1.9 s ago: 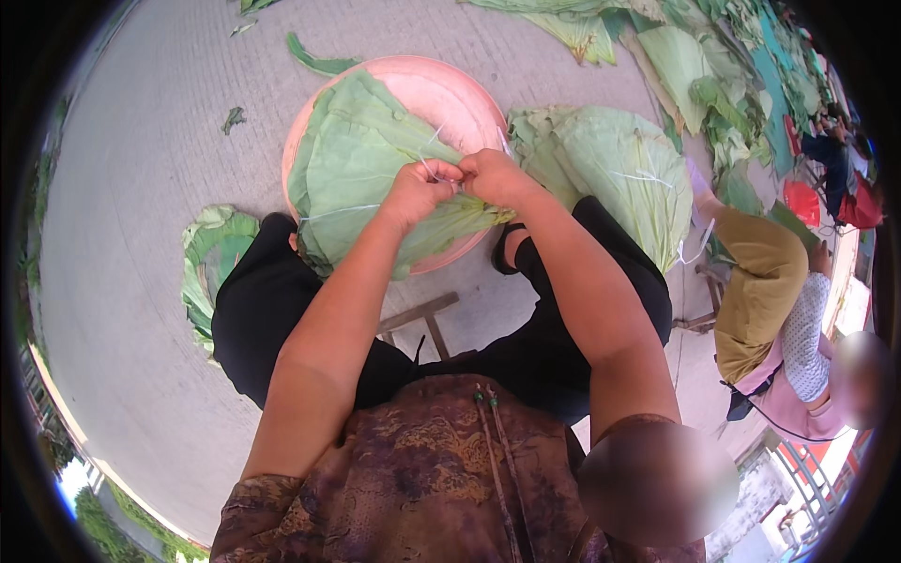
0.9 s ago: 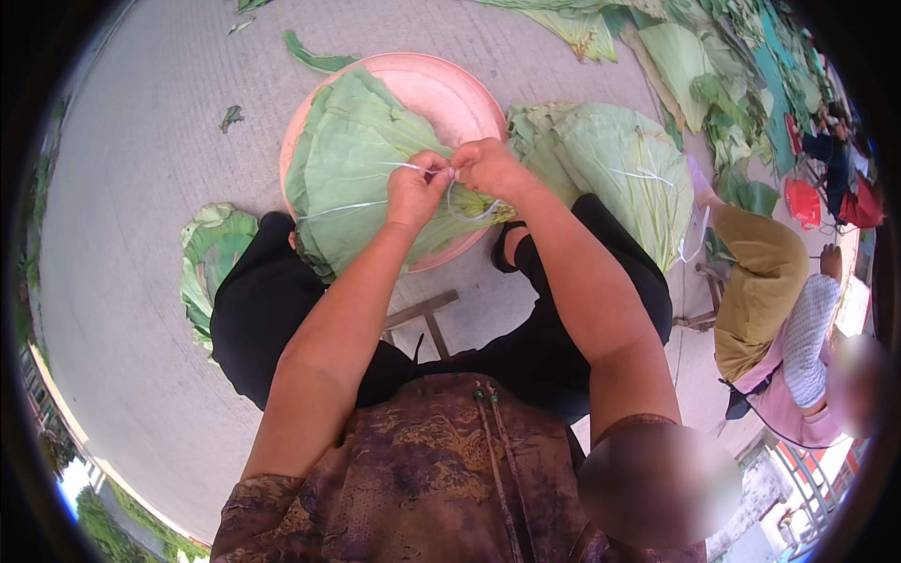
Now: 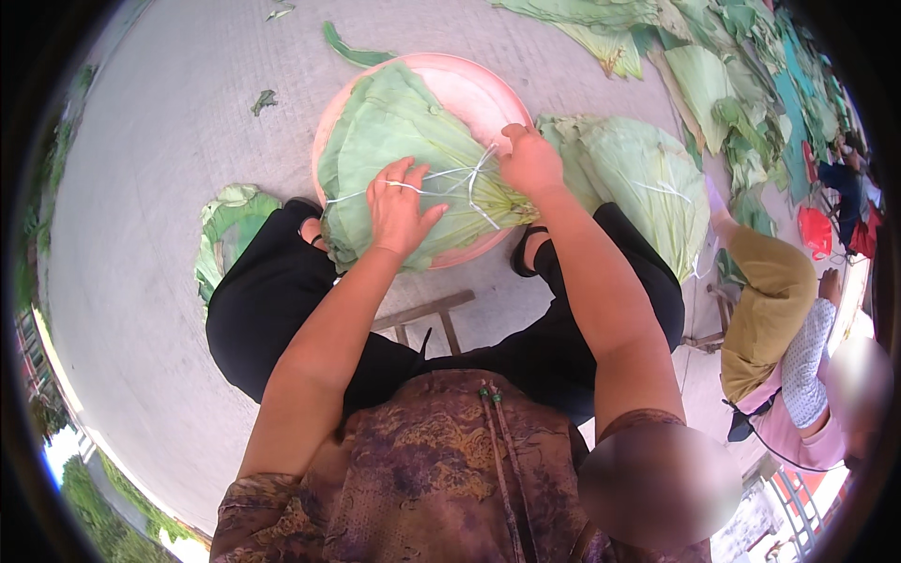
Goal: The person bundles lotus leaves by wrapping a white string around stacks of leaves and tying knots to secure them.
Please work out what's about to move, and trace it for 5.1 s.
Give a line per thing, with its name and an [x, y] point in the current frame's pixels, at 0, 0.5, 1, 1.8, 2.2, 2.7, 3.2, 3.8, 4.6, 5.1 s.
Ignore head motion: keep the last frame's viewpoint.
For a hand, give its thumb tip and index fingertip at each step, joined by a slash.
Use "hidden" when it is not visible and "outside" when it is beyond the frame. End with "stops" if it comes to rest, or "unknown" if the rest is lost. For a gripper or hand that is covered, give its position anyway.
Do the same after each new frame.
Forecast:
bundle of lotus leaves: [408, 166] [407, 170] [413, 173] [444, 89] [703, 154] [653, 207] [658, 202] [649, 191] stops
white string: [473, 173] [473, 183] [474, 194] [515, 156] [691, 208] [689, 277] [690, 277] [682, 277] stops
left hand: [436, 200]/[426, 169] [396, 232]/[355, 186] [393, 235]/[354, 185] [304, 198]/[296, 180] [348, 211]/[337, 187] [166, 232]/[162, 212] [291, 235]/[299, 231] [322, 235]/[328, 235] [227, 196]/[225, 194] [343, 141]/[339, 123]
right hand: [511, 152]/[509, 139] [486, 169]/[503, 149] [473, 187]/[483, 168] [519, 146]/[521, 111] [709, 213]/[712, 206] [668, 252]/[681, 254] [647, 246]/[655, 244] [627, 252]/[653, 240] [612, 253]/[648, 236] [607, 252]/[643, 233]

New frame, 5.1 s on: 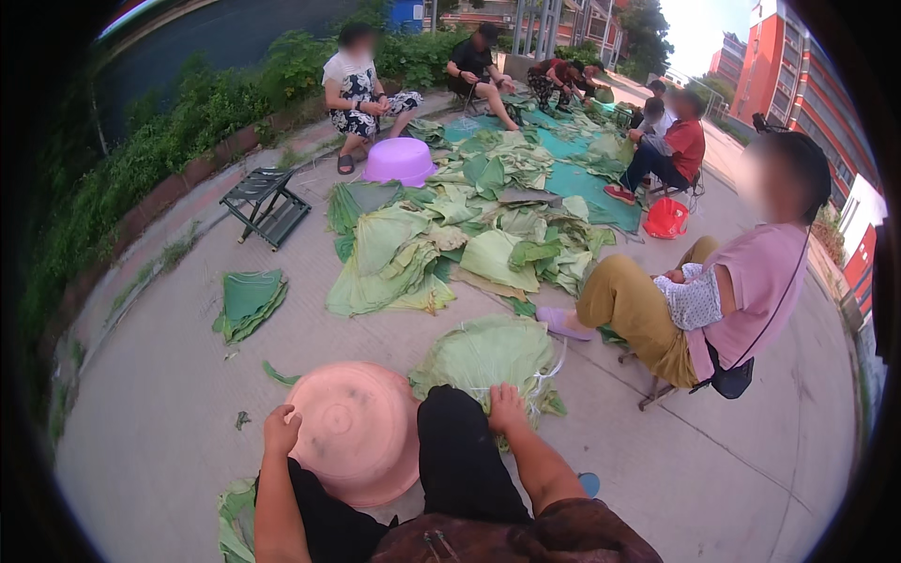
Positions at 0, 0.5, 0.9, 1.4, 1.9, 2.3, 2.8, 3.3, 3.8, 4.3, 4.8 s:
left hand: [297, 419]/[292, 411] [240, 423]/[243, 423] [243, 421]/[246, 422] stops

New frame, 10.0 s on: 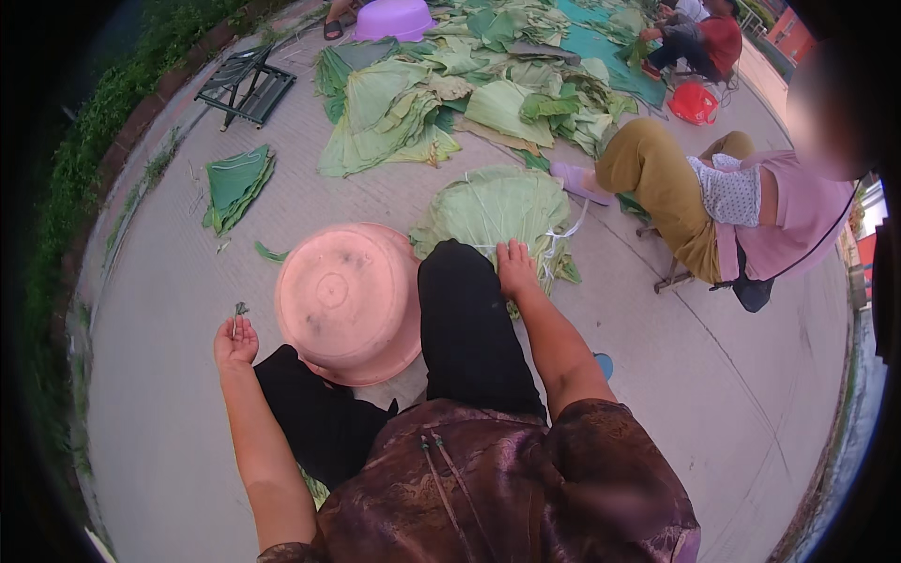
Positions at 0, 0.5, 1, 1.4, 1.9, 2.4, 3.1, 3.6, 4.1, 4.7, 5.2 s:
left hand: [228, 316]/[232, 314] [223, 319]/[228, 318] [222, 318]/[227, 317] [226, 336]/[231, 335] [230, 326]/[235, 325] [230, 327]/[234, 326] stops
right hand: [489, 273]/[504, 240] [488, 277]/[502, 242] [497, 264]/[494, 231] [507, 276]/[496, 255] [503, 283]/[496, 250] [424, 202]/[423, 180] [404, 236]/[405, 228] stops

